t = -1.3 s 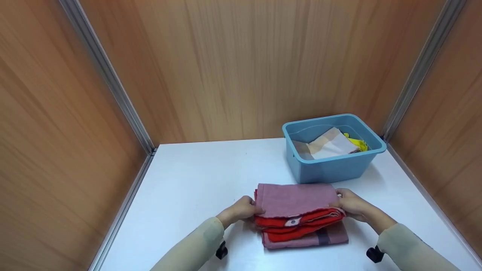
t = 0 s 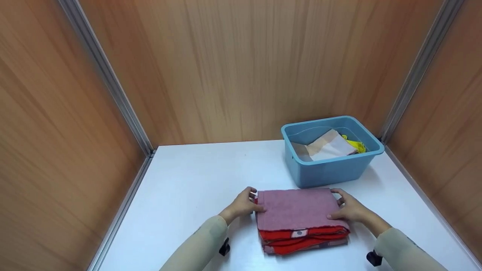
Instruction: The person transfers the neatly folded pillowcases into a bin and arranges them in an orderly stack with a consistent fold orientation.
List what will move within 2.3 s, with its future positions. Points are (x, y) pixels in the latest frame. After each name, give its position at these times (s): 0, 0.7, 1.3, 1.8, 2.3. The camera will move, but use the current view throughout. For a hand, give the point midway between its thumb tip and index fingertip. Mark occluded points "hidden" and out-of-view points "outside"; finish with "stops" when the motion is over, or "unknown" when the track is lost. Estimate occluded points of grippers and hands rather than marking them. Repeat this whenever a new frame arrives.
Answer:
left hand: (258, 201) (262, 201) (267, 200) (274, 199) (279, 198)

